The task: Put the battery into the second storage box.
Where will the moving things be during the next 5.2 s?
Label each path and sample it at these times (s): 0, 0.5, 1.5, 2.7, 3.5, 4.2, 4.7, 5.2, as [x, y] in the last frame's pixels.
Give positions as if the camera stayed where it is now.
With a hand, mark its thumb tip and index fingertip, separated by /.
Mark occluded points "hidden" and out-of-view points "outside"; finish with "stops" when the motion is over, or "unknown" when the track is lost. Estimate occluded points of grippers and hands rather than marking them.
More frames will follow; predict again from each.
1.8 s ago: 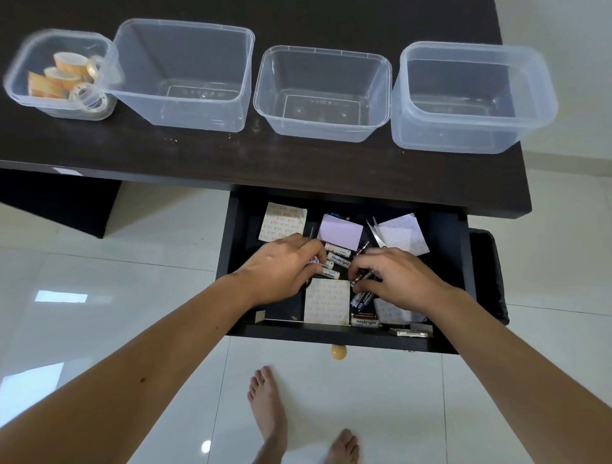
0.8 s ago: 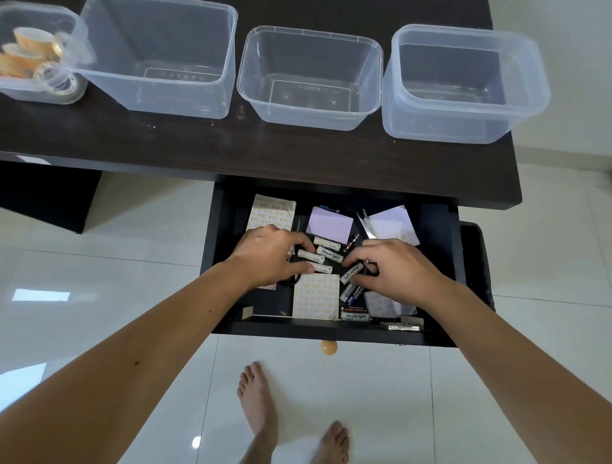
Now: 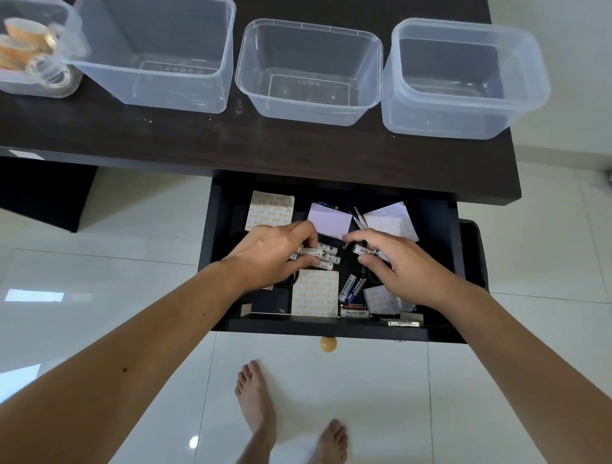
bunch of white batteries: [314, 255] [315, 255] [314, 258] [312, 256] [311, 258] [309, 252] [305, 250] [308, 266]
bunch of blue and mixed batteries: [368, 252] [365, 274] [379, 266] [378, 266] [386, 257] [370, 257] [372, 245] [358, 246]
left hand: [318, 255]/[311, 240] [323, 267]/[312, 258] [317, 264]/[318, 251] [326, 262]/[305, 251] [320, 264]/[320, 252] [320, 258]/[323, 254] [321, 250]/[317, 241] [316, 268]/[320, 258]
right hand: [361, 257]/[346, 243] [347, 290]/[352, 279] [362, 271]/[361, 265] [358, 272]/[349, 265] [362, 267]/[368, 257] [347, 266]/[356, 259] [347, 251]/[360, 248] [350, 249]/[345, 244]

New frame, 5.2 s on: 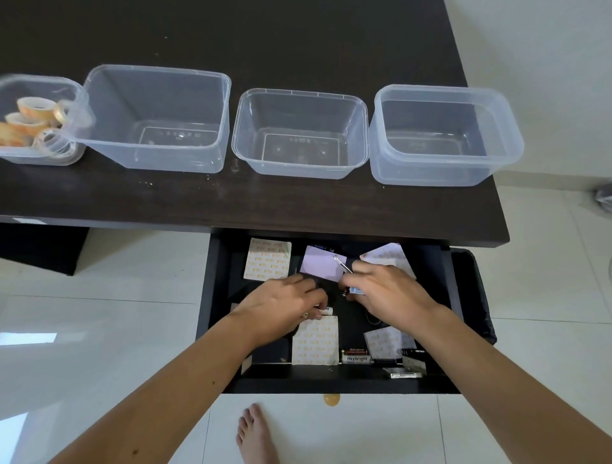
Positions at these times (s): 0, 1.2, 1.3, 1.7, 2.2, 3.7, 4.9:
bunch of white batteries: [308, 312] [312, 293] [310, 290] [312, 305] [329, 326] [356, 343] [331, 342]
bunch of blue and mixed batteries: [357, 289] [367, 337] [367, 339] [387, 320] [407, 310] [402, 330] [406, 304]
left hand: [316, 313]/[319, 303] [318, 295]/[336, 280] [319, 293]/[333, 277] [331, 317]/[339, 300] [347, 350]/[343, 341] [373, 357]/[381, 357] [349, 361]/[346, 357]
right hand: [349, 292]/[343, 287] [352, 356]/[348, 346] [352, 361]/[351, 349] [365, 333]/[367, 325] [382, 330]/[387, 322] [412, 351]/[399, 346] [390, 325]/[387, 320]

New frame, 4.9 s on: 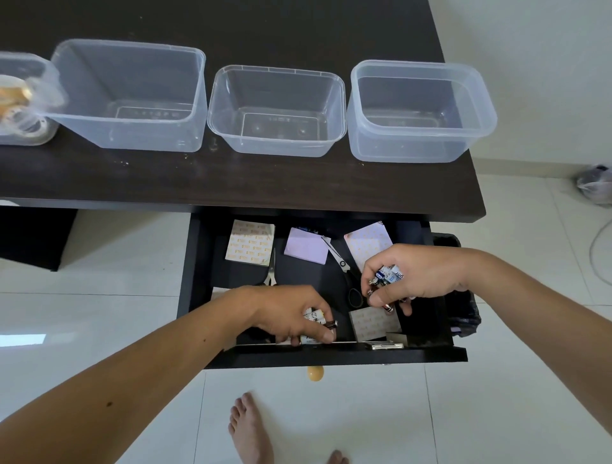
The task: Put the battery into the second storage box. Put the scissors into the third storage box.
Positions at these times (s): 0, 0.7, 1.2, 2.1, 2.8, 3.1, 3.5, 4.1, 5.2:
bunch of white batteries: [315, 320] [175, 275] [153, 287] [28, 44] [131, 109] stops
bunch of blue and mixed batteries: [386, 278] [293, 282] [281, 307] [134, 57] [156, 101] [170, 111] stops
left hand: [333, 337]/[330, 334] [202, 277]/[219, 261] [179, 281]/[191, 277] [61, 39]/[76, 37] [123, 80]/[123, 61] [93, 44]/[100, 17] [152, 99]/[161, 86] [281, 280]/[285, 269] [284, 274]/[288, 260]
right hand: [372, 300]/[369, 296] [272, 312]/[279, 301] [250, 338]/[256, 324] [81, 75]/[90, 57] [142, 84]/[121, 52] [134, 70]/[113, 34] [234, 130]/[228, 95] [346, 289]/[343, 275] [312, 231]/[312, 229]

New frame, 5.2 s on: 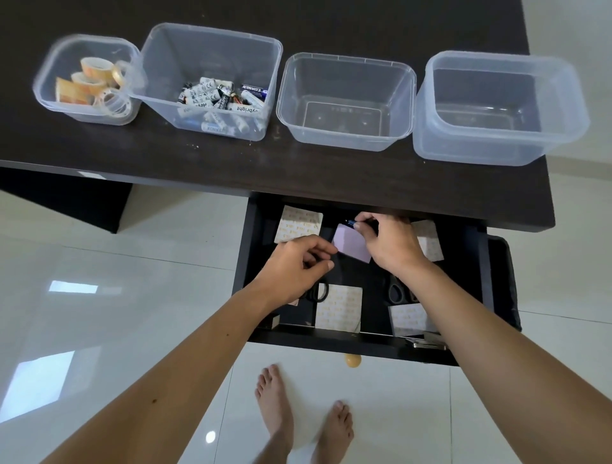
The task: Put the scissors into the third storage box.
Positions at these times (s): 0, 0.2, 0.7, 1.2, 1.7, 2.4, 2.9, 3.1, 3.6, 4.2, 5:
small blue battery: [352, 223] [355, 228] [270, 236] [176, 61] hidden hidden hidden hidden hidden hidden hidden
small black scissors: [317, 286] [317, 286] [317, 286] [317, 286] [317, 286] [317, 286] [314, 273] [318, 274] [323, 257] [334, 122] [322, 117]
large black scissors: [395, 282] [395, 282] [395, 282] [395, 282] [395, 282] [395, 282] [387, 260] [388, 261] [397, 262] [435, 216] [397, 92]
left hand: [329, 263]/[334, 250] [324, 266]/[330, 253] [271, 237]/[270, 233] [186, 81]/[184, 72] [245, 166]/[242, 153] [329, 273]/[326, 258] [324, 281]/[310, 262] [325, 285]/[315, 268] [326, 269]/[332, 253] [345, 143]/[340, 110] [294, 155]/[287, 126]
right hand: [358, 223]/[358, 221] [362, 229]/[361, 226] [294, 242]/[289, 235] [217, 87]/[212, 75] [269, 120]/[267, 109] [390, 278]/[392, 267] [385, 273]/[392, 262] [385, 274]/[393, 266] [397, 273]/[394, 262] [431, 229]/[435, 217] [392, 101]/[394, 83]

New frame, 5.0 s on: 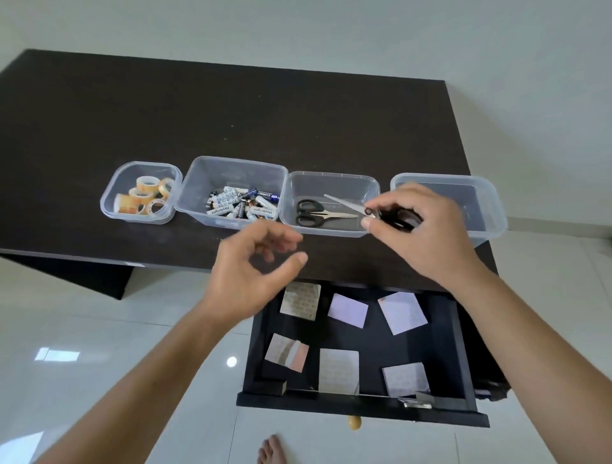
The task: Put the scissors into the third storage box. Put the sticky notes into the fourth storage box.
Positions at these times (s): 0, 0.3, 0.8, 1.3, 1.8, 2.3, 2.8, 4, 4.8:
large black scissors: [370, 211] [332, 198] [325, 214] stops
large cream sticky note pad: [338, 371] [338, 371] [338, 371] [338, 372] [340, 369] [327, 350] [323, 347] [254, 367] [254, 366]
pale lavender patterned sticky note pad: [403, 312] [403, 312] [403, 312] [403, 312] [396, 318] [392, 339] [390, 343] [264, 363] [266, 359]
orange-patterned square sticky note pad: [300, 299] [300, 299] [300, 299] [300, 299] [300, 299] [300, 299] [300, 299] [301, 298] [312, 324]
left hand: [301, 258]/[297, 241] [308, 344]/[309, 320] [328, 367]/[334, 336] [340, 377]/[348, 347] [343, 372]/[352, 353] [331, 345]/[340, 328] [327, 344]/[335, 326] [262, 383]/[257, 333] [263, 383]/[255, 335]
right hand: [367, 221]/[367, 210] [326, 204]/[323, 195] [357, 244]/[358, 239] [396, 326]/[394, 318] [394, 345]/[379, 301] [386, 355]/[377, 326] [382, 341]/[382, 329] [296, 318]/[314, 281] [319, 330]/[326, 308]

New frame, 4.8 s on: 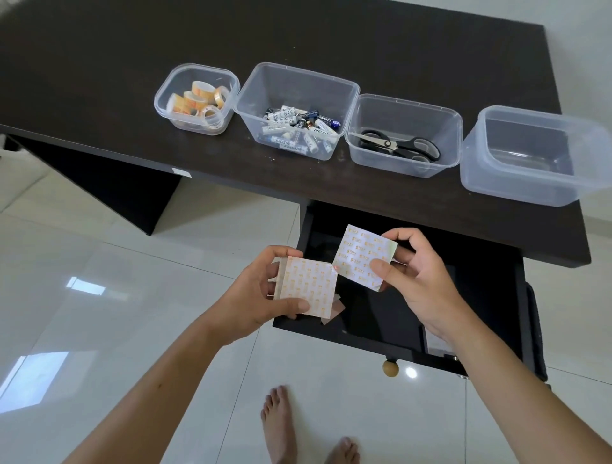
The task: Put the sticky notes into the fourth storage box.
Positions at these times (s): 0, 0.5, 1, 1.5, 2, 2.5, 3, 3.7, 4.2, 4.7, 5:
large cream sticky note pad: [296, 291] [296, 282] [265, 283] [265, 285] [311, 278] [363, 293] [359, 294] stops
pale lavender patterned sticky note pad: [309, 286] [303, 277] [266, 274] [267, 279] [316, 271] [368, 287] [362, 285] stops
orange-patterned square sticky note pad: [364, 257] [326, 270] [270, 268] [271, 272] [324, 267] [375, 285] [367, 276] stops
small pink patterned sticky note pad: [333, 308] [333, 308] [333, 308] [326, 302] [385, 275] [408, 271] [379, 274] [373, 272] [374, 274] [367, 270] [370, 271]
small purple sticky note pad: [398, 259] [398, 259] [398, 259] [398, 259] [398, 259] [398, 259] [398, 259] [399, 264] [440, 265] [380, 271] [378, 272]
left hand: [304, 308]/[300, 260] [308, 303]/[300, 233] [273, 301]/[264, 245] [272, 305]/[265, 248] [321, 299]/[319, 233] [373, 311]/[376, 253] [362, 294]/[369, 255] [357, 293]/[362, 253] stops
right hand: [372, 264]/[382, 243] [336, 274]/[341, 248] [333, 291]/[330, 269] [326, 310]/[321, 282] [390, 278]/[379, 238] [420, 266]/[419, 249] [388, 269]/[391, 258] [391, 277]/[403, 261] [457, 273]/[455, 258] [399, 270]/[393, 255] [397, 274]/[397, 258]

